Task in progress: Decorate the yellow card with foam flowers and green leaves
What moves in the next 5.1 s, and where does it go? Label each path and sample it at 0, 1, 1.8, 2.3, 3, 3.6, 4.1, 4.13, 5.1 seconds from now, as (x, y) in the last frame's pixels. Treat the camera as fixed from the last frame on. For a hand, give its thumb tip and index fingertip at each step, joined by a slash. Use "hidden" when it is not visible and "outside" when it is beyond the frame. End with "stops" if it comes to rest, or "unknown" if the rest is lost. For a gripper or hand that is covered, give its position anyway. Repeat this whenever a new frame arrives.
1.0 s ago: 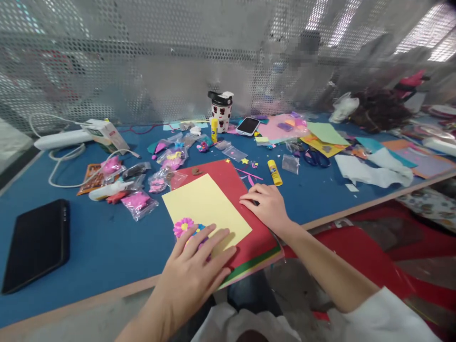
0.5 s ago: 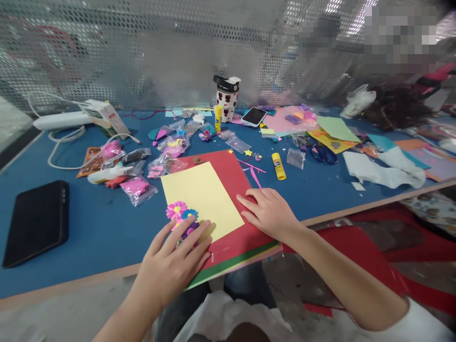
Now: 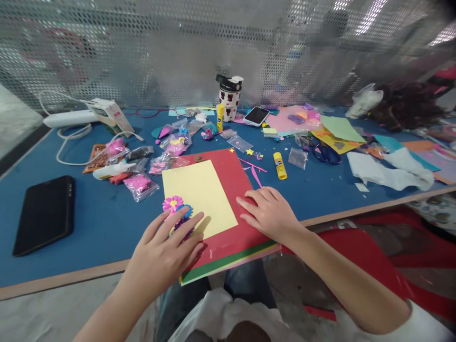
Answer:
left hand: (202, 244)/(204, 236) (235, 242)/(241, 230) (244, 223)/(243, 197) (244, 227)/(244, 199) (206, 265)/(224, 246) (164, 271)/(179, 254) (192, 161)/(198, 162) (195, 160)/(199, 161) (232, 170)/(237, 163)
right hand: (243, 213)/(238, 200) (248, 201)/(239, 191) (245, 219)/(242, 197) (248, 218)/(241, 201) (243, 210)/(237, 197) (247, 220)/(238, 203) (215, 156)/(209, 156) (212, 156)/(207, 157) (232, 164)/(234, 167)

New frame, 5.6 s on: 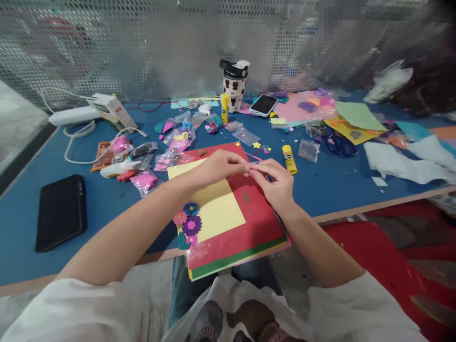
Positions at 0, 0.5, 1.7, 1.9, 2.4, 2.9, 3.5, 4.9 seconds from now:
left hand: (250, 167)/(250, 173) (246, 176)/(246, 182) (246, 174)/(246, 176) (246, 174)/(246, 177) (246, 176)/(245, 176) (242, 193)/(239, 195) (240, 195)/(237, 198) (235, 187)/(237, 189)
right hand: (252, 171)/(247, 168) (246, 178)/(243, 175) (251, 173)/(247, 169) (251, 172)/(246, 173) (249, 174)/(246, 174) (249, 187)/(246, 187) (255, 191)/(251, 191) (248, 192)/(247, 197)

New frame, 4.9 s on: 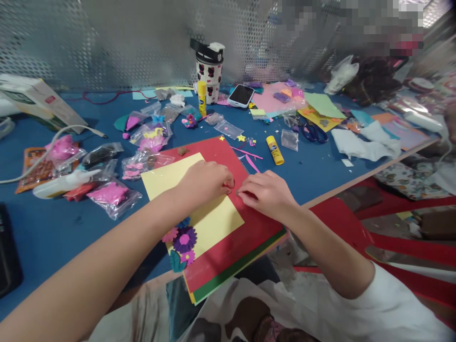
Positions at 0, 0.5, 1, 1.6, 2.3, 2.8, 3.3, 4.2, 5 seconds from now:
yellow card with foam flowers: (199, 213) (199, 213) (195, 209) (204, 201) (192, 181) stops
left hand: (227, 188)/(228, 189) (248, 178)/(250, 174) (240, 164)/(244, 163) (221, 158)/(227, 148) (224, 194)/(221, 199) (232, 215)/(231, 221) (241, 214)/(242, 212) (236, 204)/(239, 201) (235, 210)/(236, 211)
right hand: (242, 190)/(241, 196) (248, 171)/(246, 178) (222, 234)/(215, 216) (233, 180)/(224, 165) (213, 197)/(204, 191) (227, 215)/(217, 208) (231, 209)/(226, 207) (229, 203)/(223, 199) (225, 211)/(217, 206)

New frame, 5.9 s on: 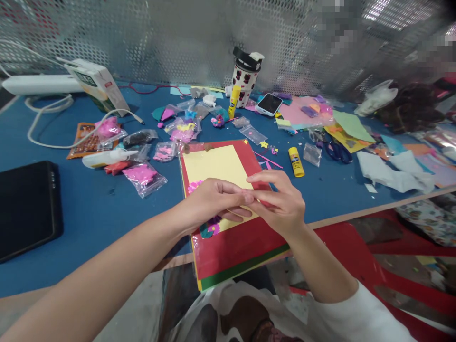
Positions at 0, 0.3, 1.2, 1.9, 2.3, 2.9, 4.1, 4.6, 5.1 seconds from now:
left hand: (258, 198)/(256, 202) (259, 199)/(259, 203) (260, 190)/(247, 197) (266, 186)/(247, 191) (257, 187)/(243, 195) (260, 191)/(246, 197) (248, 190)/(251, 175) (249, 185)/(249, 184) (252, 193)/(252, 185)
right hand: (247, 198)/(239, 196) (244, 199)/(238, 196) (241, 189)/(236, 187) (245, 184)/(240, 181) (240, 188)/(236, 183) (243, 192)/(238, 185) (253, 188)/(256, 178) (254, 189)/(256, 177) (255, 189)/(255, 184)

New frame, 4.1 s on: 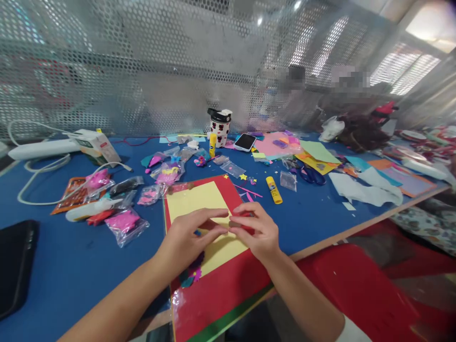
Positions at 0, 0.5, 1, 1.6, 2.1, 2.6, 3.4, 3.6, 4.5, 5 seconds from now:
left hand: (225, 228)/(228, 213) (224, 224)/(226, 222) (228, 231)/(229, 222) (227, 230)/(230, 223) (226, 231)/(230, 225) (227, 230)/(230, 225) (228, 232)/(229, 222) (229, 231)/(230, 220) (234, 231)/(233, 230) (234, 232)/(233, 236)
right hand: (231, 225)/(229, 217) (231, 227)/(230, 215) (232, 226)/(230, 222) (232, 228)/(230, 224) (231, 229)/(230, 224) (231, 228)/(229, 223) (232, 226)/(229, 222) (233, 227)/(228, 225) (230, 229)/(225, 227) (229, 231)/(223, 227)

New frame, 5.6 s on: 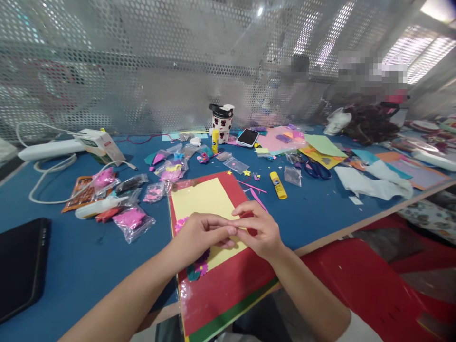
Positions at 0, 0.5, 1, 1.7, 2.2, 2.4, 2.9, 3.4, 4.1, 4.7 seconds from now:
left hand: (239, 229)/(240, 230) (239, 231)/(240, 233) (186, 182)/(195, 180) (143, 181)/(149, 172) (172, 195)/(165, 192) (172, 194)/(168, 194) (192, 194)/(191, 190) (190, 192)/(188, 202) (184, 189)/(183, 205) (185, 186)/(186, 204)
right hand: (234, 228)/(227, 225) (233, 228)/(224, 225) (251, 204)/(251, 202) (190, 185)/(188, 187) (197, 164)/(197, 171) (199, 169)/(205, 181) (190, 189)/(192, 190) (192, 202)/(190, 200) (186, 192)/(189, 188) (193, 191)/(187, 185)

